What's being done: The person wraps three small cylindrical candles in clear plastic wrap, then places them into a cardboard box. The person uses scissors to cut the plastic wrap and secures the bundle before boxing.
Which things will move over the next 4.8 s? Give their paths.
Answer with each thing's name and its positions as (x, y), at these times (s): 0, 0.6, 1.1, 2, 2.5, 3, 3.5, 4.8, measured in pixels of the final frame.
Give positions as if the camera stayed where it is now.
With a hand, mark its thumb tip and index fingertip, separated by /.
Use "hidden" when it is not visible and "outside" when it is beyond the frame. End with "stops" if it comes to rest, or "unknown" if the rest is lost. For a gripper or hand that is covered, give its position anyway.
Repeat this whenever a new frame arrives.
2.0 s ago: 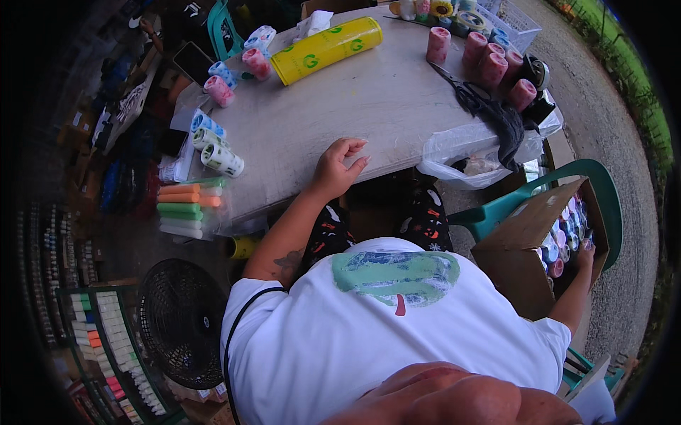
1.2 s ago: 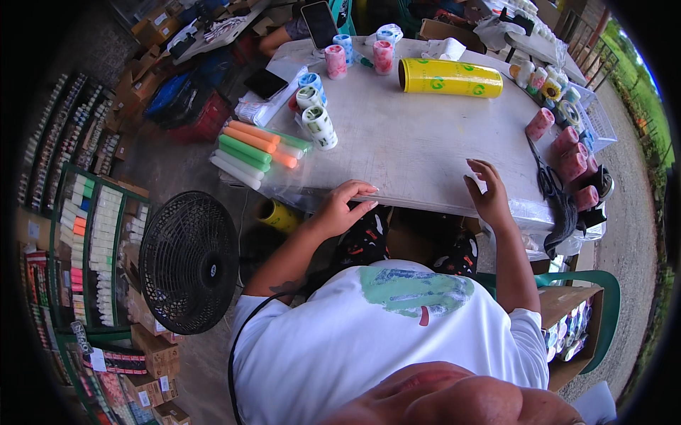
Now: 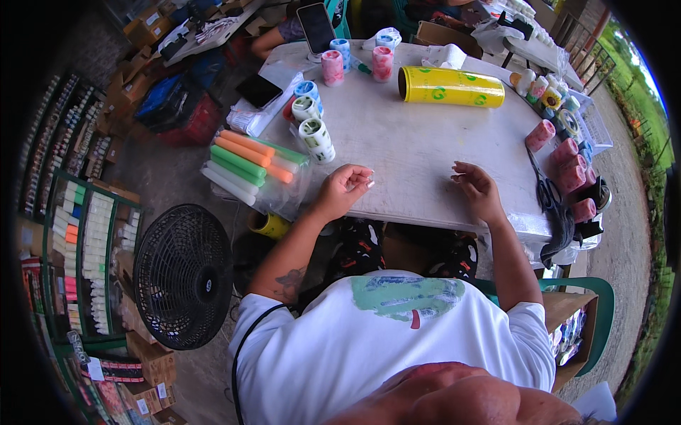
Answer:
yellow roll of plastic wrap: (451, 87) (445, 88) (450, 121) (442, 149) (448, 148) (444, 147) (453, 151) (456, 156)
left hand: (368, 184)/(368, 173) (407, 105)/(385, 84) (401, 109)/(393, 106) (382, 138)/(379, 144) (414, 139)/(400, 114) (477, 157)/(475, 152) (470, 122)/(465, 116) (462, 148)/(464, 141)
right hand: (464, 175)/(459, 160) (486, 103)/(499, 92) (493, 150)/(506, 130) (493, 156)/(495, 147) (502, 153)/(504, 149) (504, 155)/(508, 156) (514, 149)/(516, 151) (518, 150)/(521, 150)

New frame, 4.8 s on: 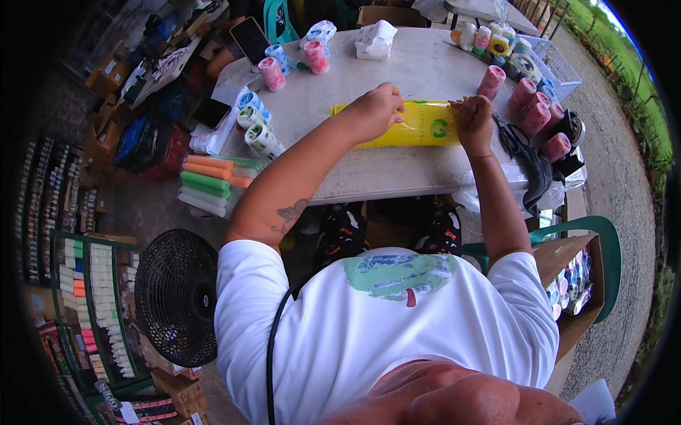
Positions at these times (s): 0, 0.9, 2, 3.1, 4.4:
yellow roll of plastic wrap: (400, 124) (401, 122) (395, 113) (396, 120) (383, 86)
left hand: (402, 115)/(404, 107) (384, 114)/(387, 109) (356, 99)/(355, 92) (357, 114)/(359, 107) (318, 47)/(319, 46)
right hand: (466, 102)/(469, 101) (466, 97)/(469, 96) (458, 84)/(461, 83) (452, 75)/(453, 73) (461, 36)/(459, 31)

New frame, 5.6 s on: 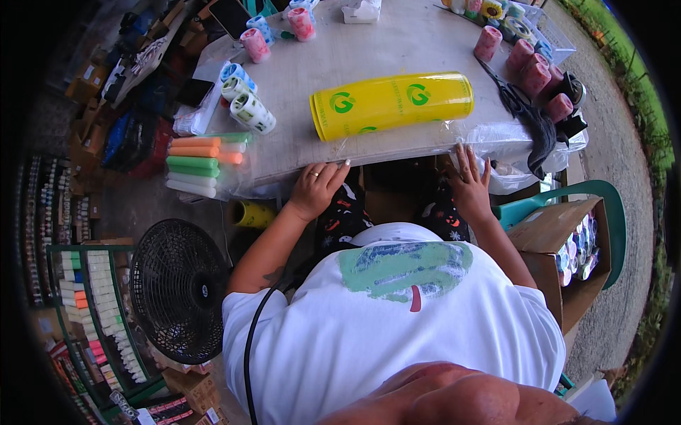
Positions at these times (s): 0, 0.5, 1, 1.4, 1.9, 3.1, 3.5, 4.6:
yellow roll of plastic wrap: (392, 104) (399, 121) (404, 119) (404, 119) (382, 71) (378, 31) (371, 28) (372, 29)
white candle with green flecks: (253, 113) (253, 113) (253, 113) (253, 113) (253, 113) (253, 113) (253, 113) (368, 57)
left hand: (336, 179)/(347, 163) (340, 190)/(347, 177) (460, 180)/(476, 162) (454, 181)/(467, 169) (448, 180)/(456, 174) (457, 192)/(457, 185) stops
right hand: (459, 178)/(451, 165) (389, 180)/(369, 173) (399, 189)/(392, 179) (436, 205)/(419, 197) (373, 71)/(370, 40) (347, 35)/(356, 9) (349, 31)/(347, 9) (383, 76)/(368, 50)

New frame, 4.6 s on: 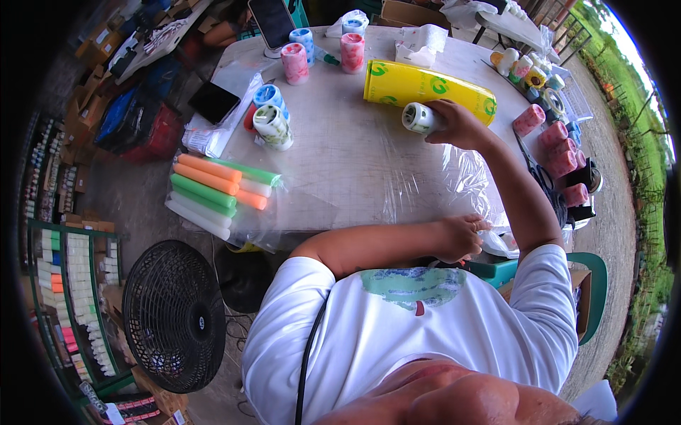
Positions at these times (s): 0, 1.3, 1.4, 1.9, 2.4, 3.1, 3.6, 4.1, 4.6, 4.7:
white candle with green flecks: (424, 119) (433, 116) stops
white candle with green flecks: (273, 126) (273, 126) (273, 126) (273, 126) (273, 126) (273, 126) (273, 126) (275, 122) (452, 163) (452, 159)
pink marbled candle: (552, 136) (552, 136) (552, 136) (552, 136) (549, 133) (441, 135) (449, 135) stops
right hand: (429, 140)/(419, 105) (434, 131)/(437, 96) (437, 134)/(443, 100) (574, 131)/(581, 125) (547, 130)/(558, 122) (432, 153)/(428, 121) (391, 140)/(385, 107) (270, 149)/(287, 112) (451, 178)/(452, 144) (452, 175)/(454, 142)

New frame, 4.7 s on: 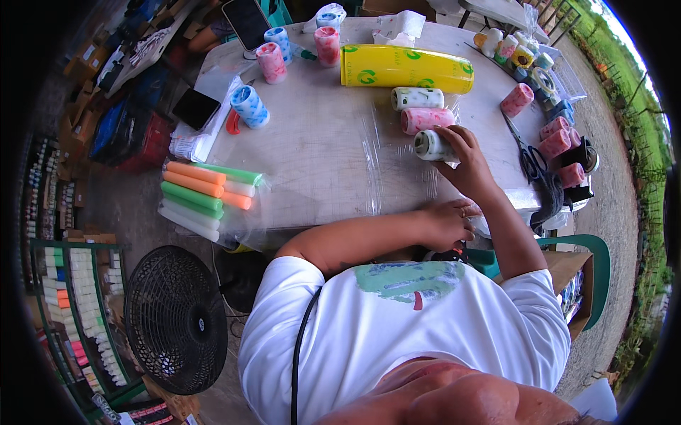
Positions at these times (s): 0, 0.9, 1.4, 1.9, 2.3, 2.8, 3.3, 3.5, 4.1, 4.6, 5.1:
white candle with green flecks: (435, 146) (279, 131) stops
blue marbled candle: (250, 106) (250, 106) (249, 105) (338, 43) (432, 153) (423, 144) (427, 147) (428, 147) (428, 155) stops
left hand: (458, 246)/(467, 238) (460, 247)/(467, 241) (471, 251)/(474, 243) (460, 250)/(466, 239) (454, 248)/(465, 239) (454, 248)/(463, 239) (451, 250)/(462, 240) (450, 250)/(461, 240) (450, 249)/(461, 238) (422, 225)/(431, 206) (379, 224)/(387, 209)
right hand: (438, 162)/(437, 127) (372, 164)/(365, 137) (239, 127)/(257, 82) (343, 51)/(355, 14) (431, 169)/(429, 132) (420, 162)/(427, 111) (424, 168)/(450, 115) (423, 168)/(446, 113) (437, 169)/(461, 128) (463, 209)/(459, 191) (463, 217)/(461, 203)

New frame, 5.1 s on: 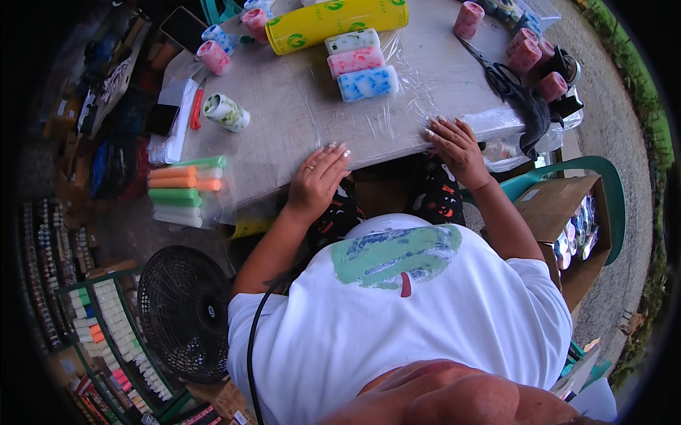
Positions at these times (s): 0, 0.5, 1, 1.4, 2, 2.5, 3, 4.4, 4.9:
pink marbled candle: (355, 62) (355, 62) (355, 62) (355, 62) (355, 62) (362, 70) (367, 74) (367, 74) (358, 69)
blue marbled candle: (367, 84) (367, 84) (367, 84) (367, 84) (367, 84) (367, 84) (367, 84) (367, 84) (355, 93)
left hand: (345, 172)/(347, 155) (336, 169)/(337, 164) (332, 179)/(332, 170) (330, 187)/(336, 176) (329, 190)/(340, 171) (334, 194)/(343, 174) (333, 194)/(349, 177) (334, 190)/(352, 176) (337, 190)/(352, 176)
right hand: (438, 149)/(429, 134) (454, 144)/(449, 140) (454, 152)/(451, 151) (444, 166)/(434, 155) (426, 206)/(417, 188) (322, 107)/(338, 56) (383, 102)/(389, 60) (325, 19)/outside (334, 105)/(341, 60)

